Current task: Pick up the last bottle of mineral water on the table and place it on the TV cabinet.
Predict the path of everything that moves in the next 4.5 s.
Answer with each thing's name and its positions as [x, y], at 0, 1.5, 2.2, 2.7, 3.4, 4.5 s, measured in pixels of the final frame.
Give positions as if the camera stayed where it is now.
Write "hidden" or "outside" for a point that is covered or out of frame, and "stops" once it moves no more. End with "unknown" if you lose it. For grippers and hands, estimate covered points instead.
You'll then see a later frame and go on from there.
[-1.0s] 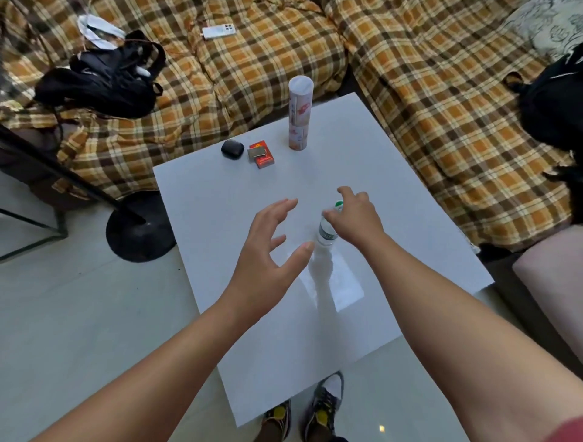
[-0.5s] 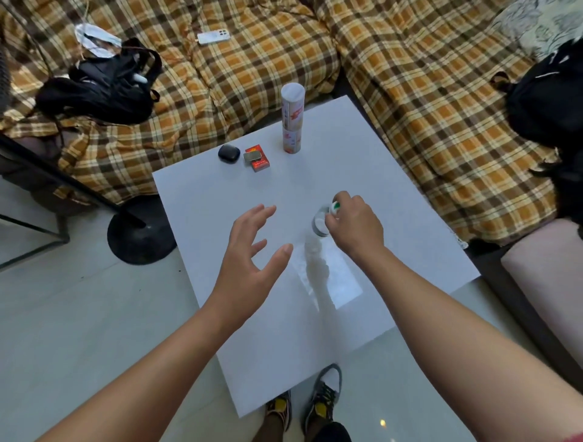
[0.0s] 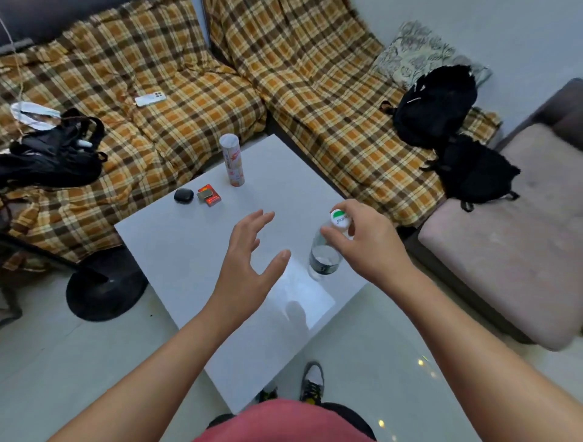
clear water bottle with green label and white-green cap: [328, 249] hidden hidden hidden hidden outside

